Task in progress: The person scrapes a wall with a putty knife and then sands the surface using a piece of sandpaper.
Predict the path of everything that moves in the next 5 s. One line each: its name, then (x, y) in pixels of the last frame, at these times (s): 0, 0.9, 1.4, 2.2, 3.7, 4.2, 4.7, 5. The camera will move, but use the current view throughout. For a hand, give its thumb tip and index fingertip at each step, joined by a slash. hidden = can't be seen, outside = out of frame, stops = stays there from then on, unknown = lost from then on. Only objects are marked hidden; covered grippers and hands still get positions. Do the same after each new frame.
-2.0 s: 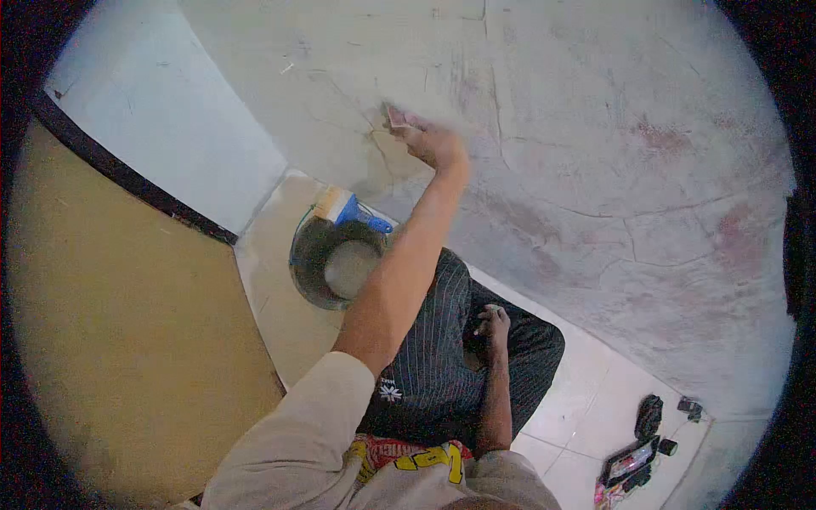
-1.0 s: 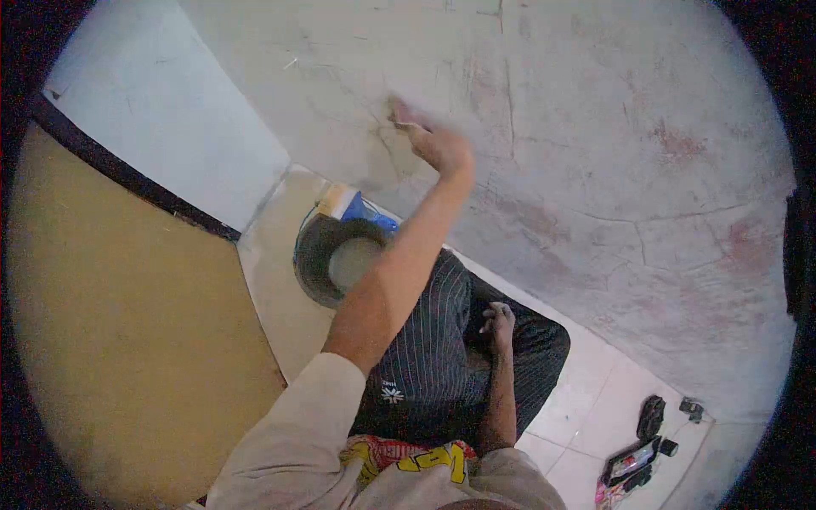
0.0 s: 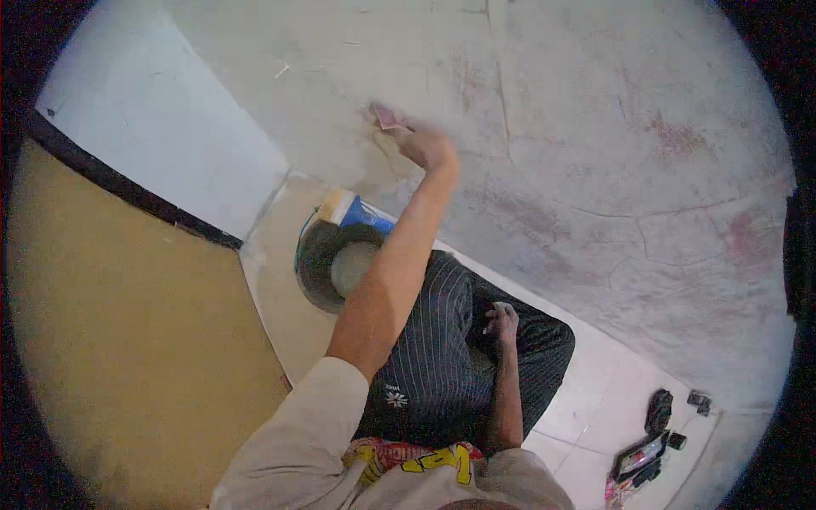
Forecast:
reddish sandpaper with pale backing: (386, 119) (404, 107) (409, 109) (386, 125) (399, 122) (394, 123) (410, 126) (414, 126)
left hand: (420, 112)/(406, 111) (418, 106)/(398, 103) (424, 103)/(402, 97) (388, 117)/(382, 109) (413, 107)/(416, 113) (403, 109)/(400, 110) (417, 110)/(423, 114) (421, 113)/(427, 115)

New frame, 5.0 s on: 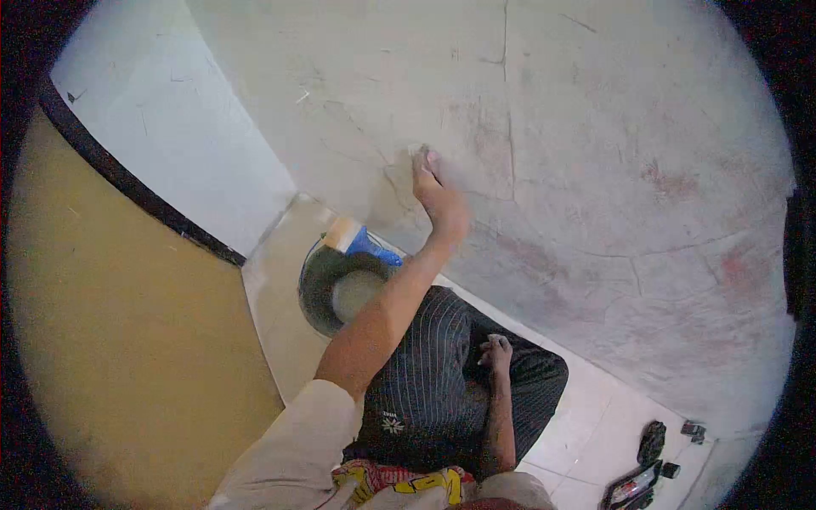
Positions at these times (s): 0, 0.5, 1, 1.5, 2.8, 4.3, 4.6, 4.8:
reddish sandpaper with pale backing: (427, 161) (458, 154) (436, 157) (421, 160) (412, 157) (436, 160) (436, 166) (417, 158)
left hand: (435, 149)/(439, 151) (464, 148)/(459, 140) (439, 144)/(437, 147) (434, 151)/(415, 146) (427, 153)/(417, 148) (436, 152)/(438, 152) (438, 157)/(434, 152) (427, 150)/(414, 144)

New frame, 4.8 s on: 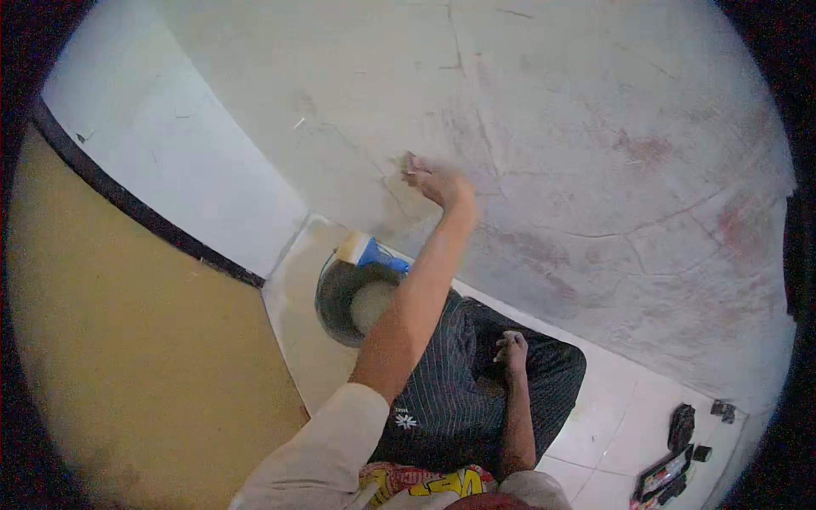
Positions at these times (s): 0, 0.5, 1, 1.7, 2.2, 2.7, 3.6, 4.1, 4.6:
reddish sandpaper with pale backing: (414, 167) (424, 170) (401, 174) (408, 170) (404, 170) (420, 168) (414, 161) (393, 173) (411, 178)
left hand: (422, 158)/(411, 154) (421, 158)/(405, 158) (419, 171)/(401, 164) (412, 164)/(403, 162) (413, 168)/(407, 164) (420, 161)/(414, 156) (424, 154)/(411, 151) (410, 162)/(392, 166) (413, 169)/(410, 167)

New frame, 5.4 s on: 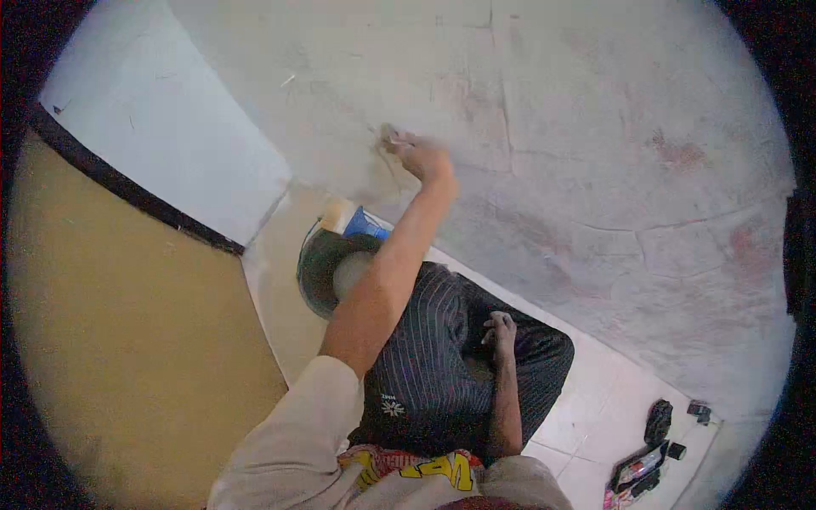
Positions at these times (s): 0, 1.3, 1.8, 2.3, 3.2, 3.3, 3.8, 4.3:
reddish sandpaper with pale backing: (395, 139) (402, 146) (421, 128) (417, 127) (451, 159) (528, 217) (600, 312) (696, 302)
left hand: (416, 126)/(393, 125) (419, 137)/(399, 131) (427, 122)/(413, 115) (418, 123)/(413, 115) (440, 153)/(440, 146) (503, 188)/(510, 191) (618, 299)/(606, 302) (623, 303)/(616, 295)
right hand: (496, 309)/(492, 310) (496, 310)/(493, 310) (495, 310)/(491, 310) (494, 310)/(491, 309) (502, 306)/(497, 308) (519, 303)/(508, 306) (627, 307)/(608, 290) (681, 277)/(680, 276)

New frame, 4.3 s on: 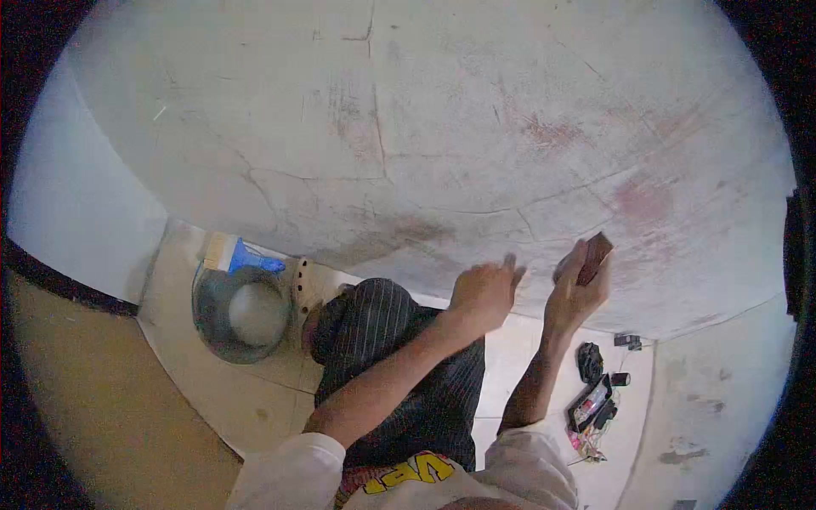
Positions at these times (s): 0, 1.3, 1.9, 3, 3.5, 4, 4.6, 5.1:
reddish sandpaper with pale backing: (592, 258) (352, 190) (494, 250) (491, 244) (360, 178) (522, 264) (336, 190) (528, 263)
left hand: (518, 275)/(509, 269) (487, 379)/(490, 372) (486, 382)/(487, 374) (488, 382)/(497, 368) (480, 375)/(482, 363) (492, 378)/(505, 363) (489, 370)/(489, 358) (498, 380)/(504, 367)
right hand: (570, 240)/(570, 240) (368, 213)/(350, 194) (507, 263)/(494, 243) (511, 259)/(499, 233) (370, 198)/(353, 166) (530, 274)/(518, 251) (348, 206)/(333, 174) (536, 272)/(525, 249)

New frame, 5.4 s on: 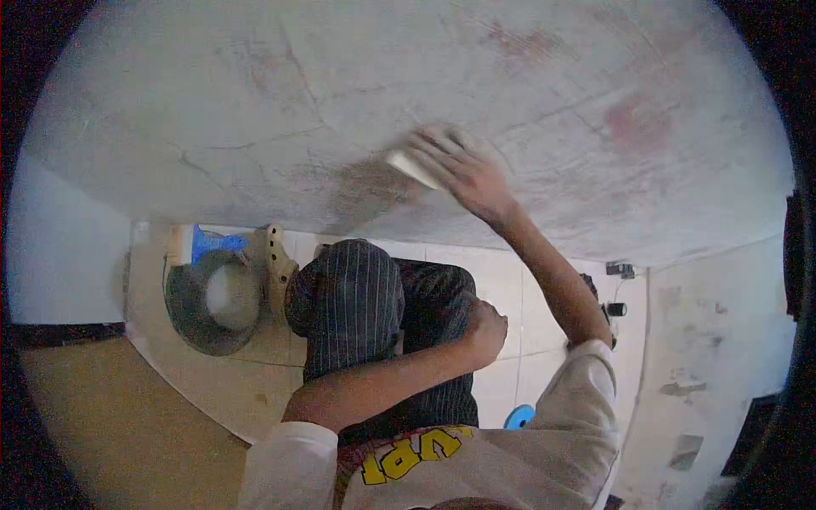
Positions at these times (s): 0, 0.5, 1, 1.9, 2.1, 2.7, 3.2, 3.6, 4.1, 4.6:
reddish sandpaper with pale backing: (418, 163) (360, 166) (494, 194) (450, 188) (497, 194) (262, 124) (458, 186) (376, 161) (324, 149) (465, 184)
right hand: (434, 176)/(412, 147) (379, 178)/(351, 144) (504, 203)/(482, 183) (463, 195)/(436, 173) (505, 203)/(483, 181) (272, 135)/(236, 104) (453, 194)/(431, 172) (372, 175)/(345, 146) (336, 163)/(294, 132) (470, 192)/(445, 172)

